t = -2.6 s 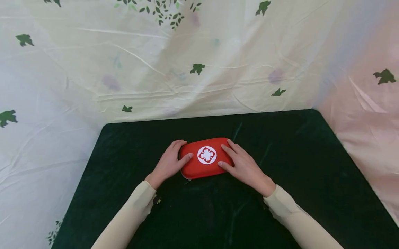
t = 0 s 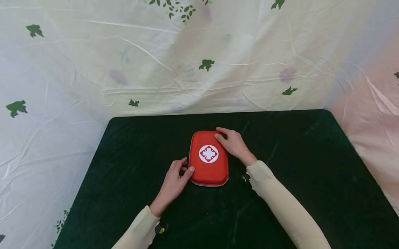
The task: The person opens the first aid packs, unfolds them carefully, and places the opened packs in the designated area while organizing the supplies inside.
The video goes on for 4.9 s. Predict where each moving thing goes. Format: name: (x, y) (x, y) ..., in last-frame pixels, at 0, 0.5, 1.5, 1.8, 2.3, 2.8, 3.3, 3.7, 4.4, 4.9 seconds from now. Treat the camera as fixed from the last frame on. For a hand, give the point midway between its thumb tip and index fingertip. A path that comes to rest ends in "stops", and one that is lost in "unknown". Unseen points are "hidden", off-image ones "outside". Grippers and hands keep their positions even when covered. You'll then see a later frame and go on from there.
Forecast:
red first aid case: (209, 158) (209, 159) (211, 157) (214, 156) (221, 157) (227, 156) (228, 157) (230, 158) stops
left hand: (192, 161) (190, 151) (191, 143) (198, 140) (216, 138) (213, 138) (201, 143) (201, 150) (201, 154) (226, 154)
right hand: (217, 132) (219, 137) (224, 153) (224, 153) (234, 144) (249, 141) (260, 144) (264, 147) (262, 142) (246, 142)

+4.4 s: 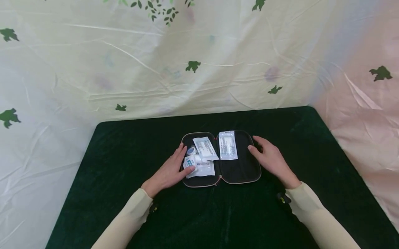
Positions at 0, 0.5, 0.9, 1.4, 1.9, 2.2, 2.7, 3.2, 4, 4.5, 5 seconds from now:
long white swab packet: (228, 145) (228, 145) (228, 145) (228, 147) (227, 146) (227, 146) (229, 148) (228, 148) (229, 146) (238, 142) (248, 142)
left hand: (192, 156) (216, 155) (223, 159) (223, 161) (225, 160) (225, 161) (226, 165) unknown
right hand: (251, 141) (235, 142) (233, 143) (231, 143) (233, 140) (233, 140) (236, 142) (233, 142) (237, 145) (247, 139) (256, 140)

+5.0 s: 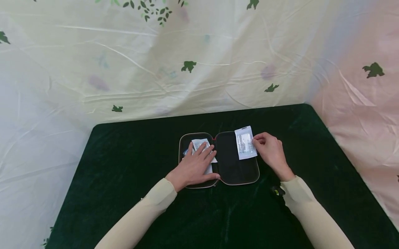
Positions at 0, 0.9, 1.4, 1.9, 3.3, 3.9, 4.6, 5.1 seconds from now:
long white swab packet: (246, 142) (241, 148) (235, 149) (233, 150) (226, 151) stops
right hand: (254, 139) (250, 144) (244, 144) (242, 144) (238, 147) (235, 144) (218, 146) (215, 147)

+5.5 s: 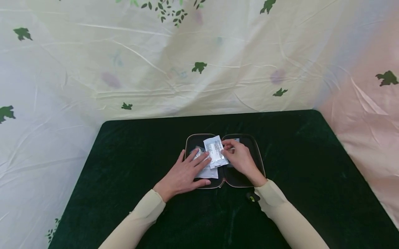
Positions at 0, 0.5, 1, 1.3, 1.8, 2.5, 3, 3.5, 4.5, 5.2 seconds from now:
long white swab packet: (216, 151) (230, 148) (244, 148) (252, 148) (255, 150) (253, 151) (250, 151) (249, 150) stops
left hand: (212, 169) (217, 167) (225, 172) (226, 175) unknown
right hand: (222, 147) (238, 144) (252, 144) (260, 144) (263, 145) (260, 146) (256, 147) stops

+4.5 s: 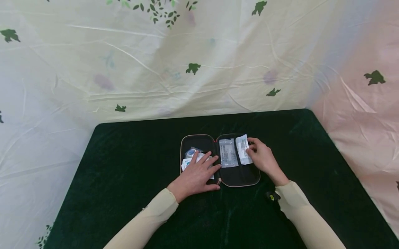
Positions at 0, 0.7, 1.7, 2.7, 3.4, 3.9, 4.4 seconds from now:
long white swab packet: (243, 150) (242, 151) (234, 152) (228, 152) stops
right hand: (248, 143) (248, 145) (241, 147) (239, 143) (225, 148) (210, 153) (201, 159)

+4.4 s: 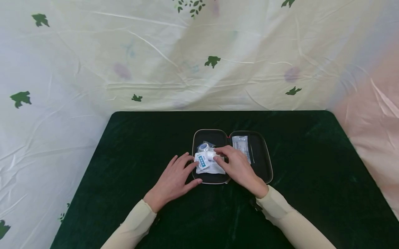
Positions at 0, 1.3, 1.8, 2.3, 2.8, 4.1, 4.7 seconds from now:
small white and blue wipe sachet: (202, 160) (213, 164) (232, 162) (250, 163) (262, 165) (254, 171) (247, 172)
left hand: (202, 172) (211, 179) (221, 176) (232, 180) (233, 183) unknown
right hand: (215, 155) (218, 158) (238, 157) (257, 159) (268, 161) (260, 167) (257, 164)

